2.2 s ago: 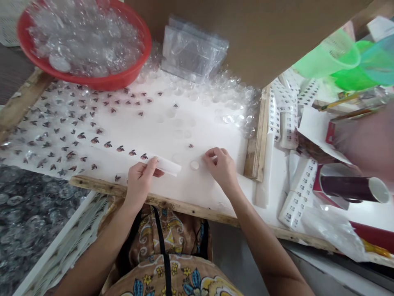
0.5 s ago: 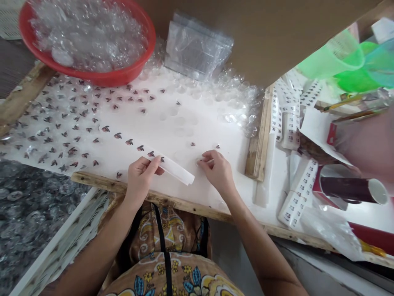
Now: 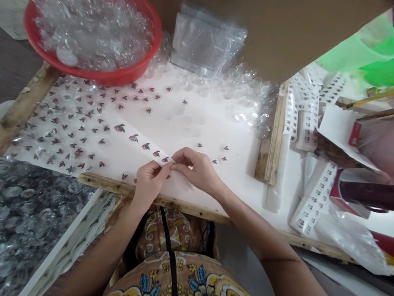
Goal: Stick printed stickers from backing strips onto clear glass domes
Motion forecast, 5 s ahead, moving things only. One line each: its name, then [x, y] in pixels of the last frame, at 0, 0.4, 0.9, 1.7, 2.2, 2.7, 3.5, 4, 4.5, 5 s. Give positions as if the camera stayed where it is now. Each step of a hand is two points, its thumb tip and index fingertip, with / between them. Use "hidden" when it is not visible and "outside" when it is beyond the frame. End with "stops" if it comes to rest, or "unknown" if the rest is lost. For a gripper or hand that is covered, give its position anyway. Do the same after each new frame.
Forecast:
white sticker backing strip: [161, 156] [171, 165] [166, 173] [173, 169] [170, 168] [169, 168] [171, 169] [171, 166] [175, 166] [175, 167]
left hand: [171, 164]/[169, 173] [169, 163]/[168, 172] [162, 169]/[161, 176] [171, 167]/[170, 172] [165, 160]/[167, 174] [161, 159]/[164, 168] [155, 157]/[167, 165] [157, 156]/[166, 172] [153, 155]/[162, 169] [154, 155]/[161, 169]
right hand: [176, 163]/[175, 159] [184, 171]/[179, 175] [190, 157]/[192, 159] [181, 169]/[181, 161] [179, 165]/[177, 171] [191, 131]/[191, 132] [186, 147]/[180, 150] [171, 162]/[171, 167] [192, 119]/[195, 119] [187, 125]/[187, 126]

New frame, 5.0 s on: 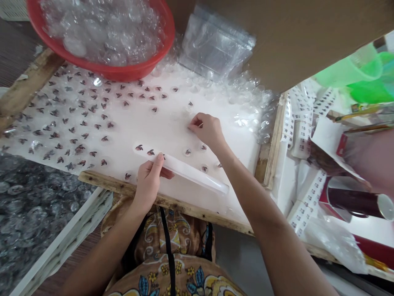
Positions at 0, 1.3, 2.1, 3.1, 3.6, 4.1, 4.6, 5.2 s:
white sticker backing strip: [182, 168] [183, 170] [187, 180] [189, 182] [186, 181] [195, 186] [196, 187] [194, 179]
left hand: [161, 155]/[167, 169] [162, 156]/[168, 169] [166, 156]/[168, 168] [168, 156]/[171, 167] [164, 156]/[172, 174] [162, 155]/[168, 177] [162, 155]/[168, 176] [169, 158]/[173, 174]
right hand: [193, 126]/[193, 127] [210, 126]/[204, 125] [180, 166]/[178, 169] [207, 141]/[208, 137] [175, 163]/[175, 167] [197, 138]/[202, 139] [197, 143]/[197, 141] [174, 120]/[166, 117]

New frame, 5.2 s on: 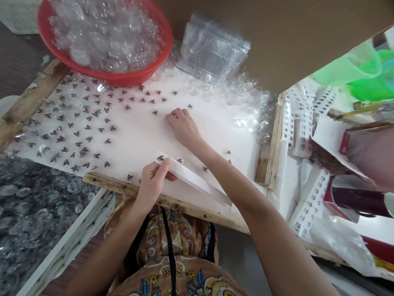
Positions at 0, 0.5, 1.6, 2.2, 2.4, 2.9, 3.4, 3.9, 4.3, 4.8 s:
white sticker backing strip: [194, 179] [193, 183] [194, 183] [194, 182] [194, 181] [192, 178] [194, 185] [192, 181] [188, 187] [185, 202]
left hand: [169, 159]/[174, 174] [170, 159]/[174, 176] [170, 158]/[174, 175] [171, 159]/[175, 174] [171, 159]/[175, 173] [175, 163]/[175, 170] [179, 163]/[175, 174] [177, 164]/[177, 176] [166, 160]/[170, 174] [161, 157]/[162, 175]
right hand: [175, 123]/[167, 120] [181, 120]/[177, 119] [193, 125]/[198, 116] [197, 120]/[194, 114] [199, 119]/[195, 115] [194, 121]/[190, 120] [168, 155]/[167, 150] [172, 153]/[174, 153] [202, 123]/[205, 124] [197, 129]/[198, 128]

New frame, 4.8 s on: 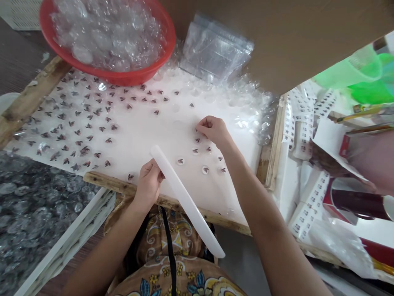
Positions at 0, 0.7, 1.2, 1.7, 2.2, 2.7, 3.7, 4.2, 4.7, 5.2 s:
white sticker backing strip: [187, 202] [187, 200] [187, 203] [190, 208] [189, 205] [190, 208] [305, 190] [316, 186] [289, 182] [309, 186]
left hand: [163, 157]/[164, 175] [164, 157]/[163, 174] [167, 159]/[164, 171] [166, 158]/[164, 170] [167, 158]/[162, 169] [167, 159]/[162, 168] [206, 160]/[201, 140] [214, 162]/[216, 146] [299, 196]/[284, 181] [312, 195]/[291, 168]
right hand: [198, 129]/[200, 129] [199, 130]/[200, 130] [194, 129]/[193, 125] [192, 114]/[185, 113] [178, 115]/[170, 110] [168, 128]/[161, 121] [316, 196]/[313, 189] [310, 192]/[295, 193] [275, 197]/[270, 193] [309, 199]/[298, 194]

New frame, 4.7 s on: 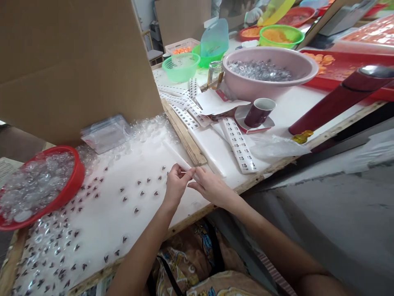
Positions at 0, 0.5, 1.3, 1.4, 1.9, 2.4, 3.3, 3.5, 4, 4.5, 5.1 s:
white sticker backing strip: [187, 165] [203, 153] [199, 153] [199, 153] [199, 153] hidden hidden hidden hidden hidden hidden
left hand: [194, 168]/[190, 164] [202, 160]/[192, 150] [165, 183]/[162, 170] [146, 193]/[145, 180] [100, 206]/[90, 195] [98, 201]/[95, 190] outside outside outside [29, 249]/[23, 238] [47, 223]/[55, 220]
right hand: [189, 181]/[192, 177] [208, 160]/[210, 160] [203, 154]/[205, 145] [198, 155]/[200, 148] [126, 205]/[119, 188] [96, 198]/[98, 183] [130, 266]/[104, 258] [99, 286]/[73, 276] outside [79, 222]/[81, 207] [75, 227]/[77, 220]

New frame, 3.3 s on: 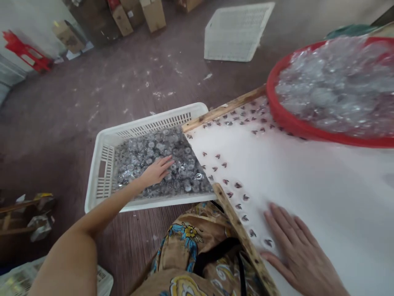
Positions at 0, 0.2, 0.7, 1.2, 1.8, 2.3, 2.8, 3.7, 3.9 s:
left hand: [169, 171]/[175, 161] [165, 173]/[169, 161] [149, 166]/[150, 154] [251, 108]/[258, 93] [265, 102]/[263, 106] [276, 104]/[273, 106] unknown
right hand: [261, 246]/[266, 211] [231, 199]/[236, 169] [177, 169]/[171, 156] [283, 146]/[303, 139] [275, 143]/[281, 140] [273, 141]/[290, 131] [263, 133]/[277, 127] [179, 156]/[184, 139] [183, 152]/[184, 138]

